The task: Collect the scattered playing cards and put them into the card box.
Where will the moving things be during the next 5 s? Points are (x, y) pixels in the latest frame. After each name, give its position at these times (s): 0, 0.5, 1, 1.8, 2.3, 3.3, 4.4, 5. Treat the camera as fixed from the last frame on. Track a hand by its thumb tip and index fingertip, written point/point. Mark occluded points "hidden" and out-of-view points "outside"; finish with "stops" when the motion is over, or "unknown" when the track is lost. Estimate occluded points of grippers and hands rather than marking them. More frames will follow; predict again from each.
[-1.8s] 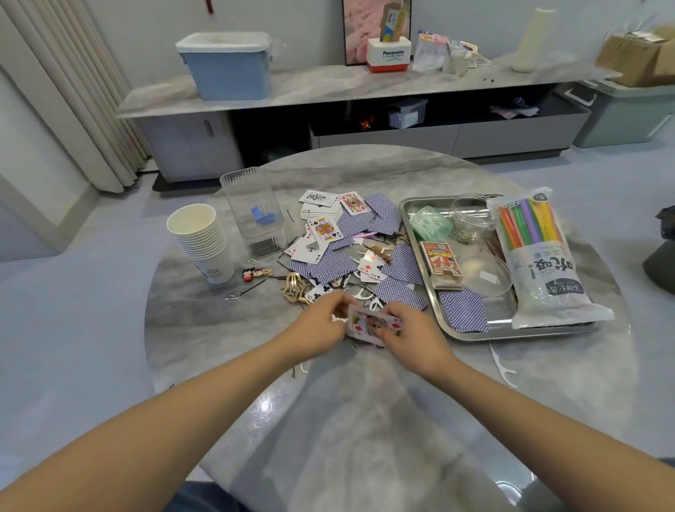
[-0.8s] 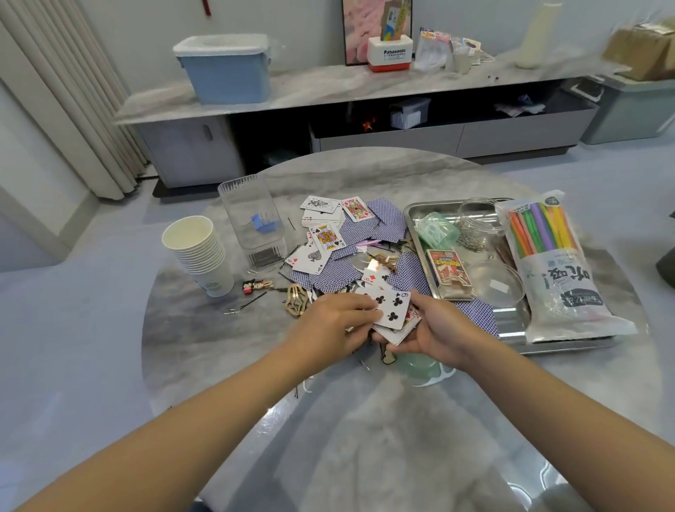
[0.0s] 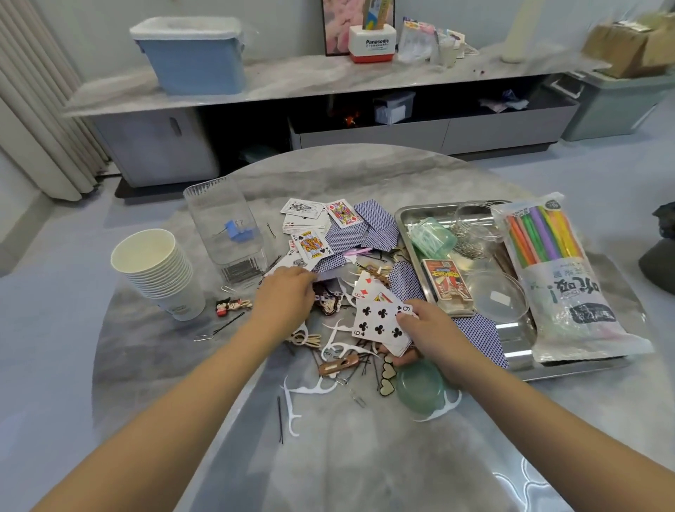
stack of playing cards: (384, 319) (381, 323) (377, 314) (356, 284) (358, 287) (370, 273) (376, 270) (366, 289)
queen of diamonds card: (326, 270) (374, 315) (376, 316) (355, 285) (358, 287) (370, 273) hidden hidden
cards with ace of spades: (289, 263) (289, 263) (289, 263) (308, 283) (294, 280) (292, 253) (354, 270) (365, 285)
left hand: (308, 278)/(315, 271) (360, 297)/(363, 274) (336, 275)/(343, 261) (314, 292)/(292, 271) (285, 266)/(282, 273) (278, 243)/(287, 231) (332, 288)/(334, 261) (302, 230)/(316, 225)
right hand: (400, 316)/(386, 316) (398, 305)/(378, 302) (386, 311)/(381, 299) (367, 277)/(360, 272) (367, 279)/(362, 272) (380, 264)/(377, 259) (371, 266)/(374, 268) (366, 283)/(372, 282)

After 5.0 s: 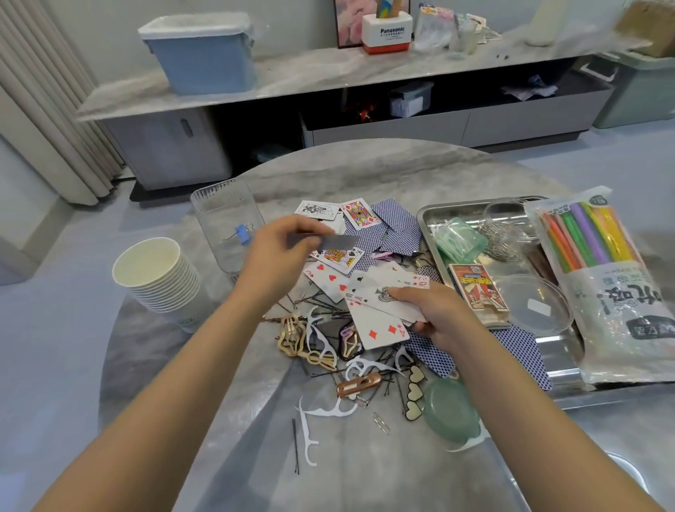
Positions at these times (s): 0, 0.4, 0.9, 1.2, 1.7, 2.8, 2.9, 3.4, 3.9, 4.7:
stack of playing cards: (387, 299) (376, 311) (359, 457) (384, 480) (394, 470) (353, 316) (355, 312) (352, 318) (316, 294) (284, 307)
spades number card: (432, 354) (432, 354) (432, 354) (432, 354) (432, 354) (410, 328) (410, 317) (352, 318) (314, 296) hidden
left hand: (317, 237)/(332, 231) (356, 305)/(372, 294) (341, 464)/(347, 439) (360, 481)/(372, 441) (366, 469)/(389, 442) (370, 290)/(365, 306) (374, 284)/(365, 303) (343, 324)/(352, 328) (332, 278)/(333, 294) (302, 307)/(297, 298)
right hand: (388, 292)/(394, 291) (372, 291)/(366, 290) (358, 451)/(358, 411) (394, 484)/(383, 434) (403, 482)/(396, 428) (419, 337)/(420, 338) (420, 312)/(413, 311) (376, 286)/(373, 273) (385, 286)/(381, 285) (327, 273)/(335, 238)

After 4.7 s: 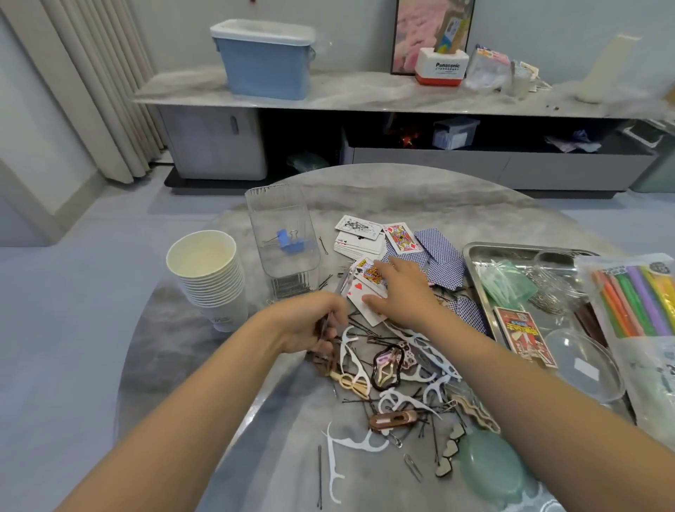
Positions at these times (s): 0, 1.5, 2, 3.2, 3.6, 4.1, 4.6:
stack of playing cards: (325, 322) (324, 315) (329, 327) (350, 328) (330, 317) (334, 318) (348, 321)
black-suit face card: (372, 274) (331, 291) hidden hidden hidden hidden hidden
orange picture card: hidden (376, 289) (379, 304) (353, 335) (325, 330) (335, 333) (348, 332)
three of hearts card: hidden (370, 299) hidden hidden (372, 296) (373, 298) (357, 311)
left hand: (343, 326)/(340, 315) (330, 310)/(350, 309) (357, 262)/(379, 303) (367, 313)/(373, 324) (344, 314)/(355, 325) (341, 304)/(355, 308) (370, 274)/(371, 293)
right hand: (365, 293)/(377, 258) (386, 288)/(387, 286) (390, 294)/(375, 286) (362, 325)/(349, 280) (360, 310)/(375, 279) (380, 298)/(384, 303) (351, 296)/(349, 296)

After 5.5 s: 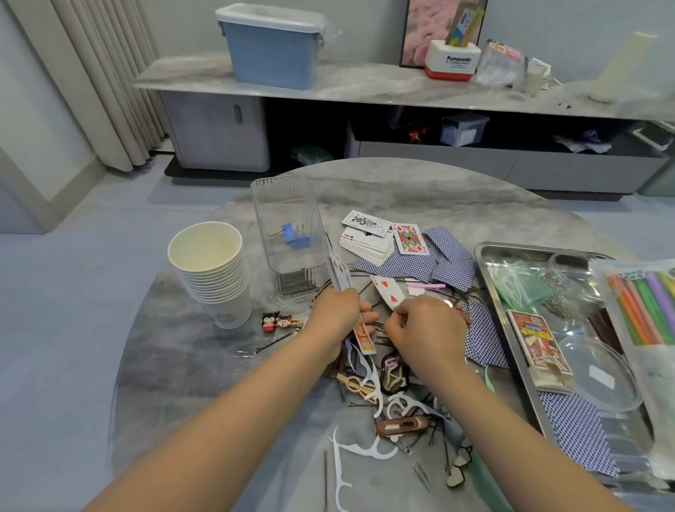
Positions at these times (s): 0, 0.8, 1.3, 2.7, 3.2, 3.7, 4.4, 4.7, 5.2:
red printed card box: (540, 346) (540, 346) (540, 346) (540, 346) (552, 364) (542, 351) (536, 366) (513, 394) (468, 405)
stack of playing cards: (353, 311) (404, 442) outside (612, 427) (658, 392) (669, 382) (647, 388) (593, 403) (581, 450)
clear round plastic lid: (598, 374) (598, 374) (598, 374) (598, 374) (575, 332) (552, 290) (542, 319) (517, 338) (498, 347)
three of hearts card: (389, 292) (402, 456) hidden (623, 432) (667, 394) outside (661, 392) (609, 410) (601, 461)
left hand: (352, 293)/(360, 300) (431, 440)/(396, 438) outside (543, 368)/(578, 346) (533, 349)/(582, 347) (543, 369)/(551, 341) (543, 389)/(550, 328) (537, 431)/(536, 342) (479, 451)/(505, 375)
right hand: (397, 311)/(402, 316) (421, 434)/(394, 359) outside (596, 424)/(587, 423) (654, 386)/(632, 373) (655, 375)/(658, 361) (646, 387)/(640, 381) (594, 411)/(565, 391) (577, 443)/(580, 423)

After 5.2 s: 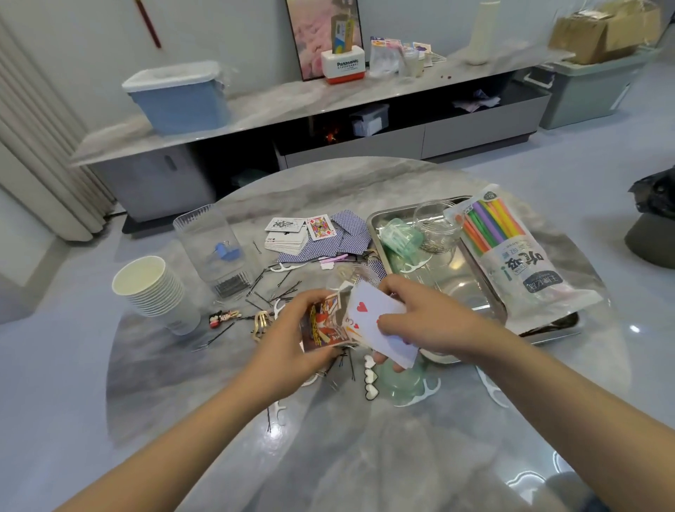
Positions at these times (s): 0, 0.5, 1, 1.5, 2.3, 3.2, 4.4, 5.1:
red printed card box: (325, 322) (350, 333) (344, 322) (348, 329) (336, 326) (325, 327) (316, 303) (302, 293)
stack of playing cards: (380, 323) (393, 342) hidden hidden hidden hidden hidden hidden
clear round plastic lid: (352, 280) (352, 280) (352, 280) (352, 280) (352, 280) (352, 280) (338, 277) (311, 313)
blue-backed hearts number card: (443, 332) (443, 332) (443, 332) (434, 323) (403, 272) (367, 309) hidden hidden
blue-backed cards with ace of hearts: (377, 270) (377, 270) (377, 270) (377, 270) (377, 270) hidden hidden (366, 279)
three of hearts card: (380, 323) (393, 342) hidden hidden hidden hidden hidden hidden
left hand: (339, 348)/(337, 295) (344, 348)/(359, 300) (349, 345)/(339, 296) (352, 350)/(343, 298) (338, 353)/(334, 302) (339, 352)/(330, 302) (316, 322)/(306, 278) (304, 312)/(289, 269)
right hand: (379, 320)/(375, 308) (374, 336)/(381, 322) (403, 284)/(397, 274) (446, 354)/(429, 291) (414, 263)/(413, 261) (371, 310)/(354, 273) (341, 282)/(346, 258) (355, 300)/(368, 270)

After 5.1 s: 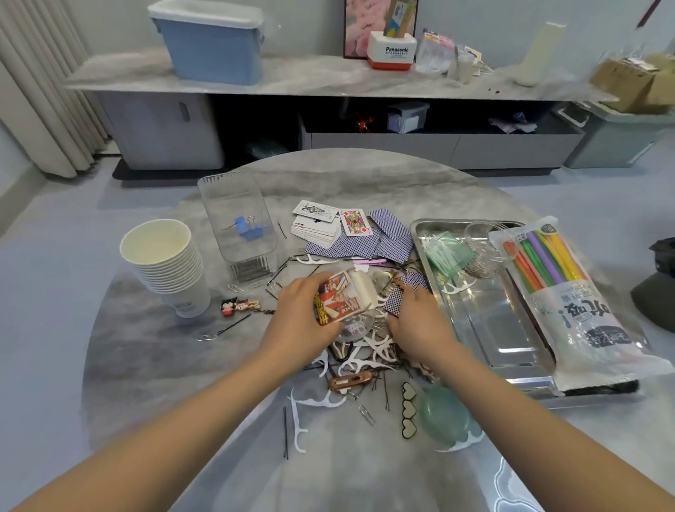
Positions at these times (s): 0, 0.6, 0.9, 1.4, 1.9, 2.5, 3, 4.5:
red printed card box: (341, 298) (346, 300) (342, 297) (341, 295) (341, 303) (342, 311) (354, 319) (341, 244)
blue-backed cards with ace of hearts: (404, 292) (408, 292) (390, 306) (400, 292) (413, 294) (396, 324) (402, 330) hidden
left hand: (341, 320)/(331, 267) (346, 322)/(336, 269) (345, 319)/(332, 267) (344, 318)/(329, 264) (340, 327)/(337, 275) (342, 330)/(346, 278) (350, 334)/(363, 287) (339, 260)/(328, 217)
right hand: (392, 315)/(408, 283) (396, 310)/(391, 299) (393, 350)/(380, 324) (415, 303)/(410, 274) (414, 290)/(403, 271) (392, 319)/(378, 303) (388, 316)/(390, 315) (366, 251)/(378, 221)

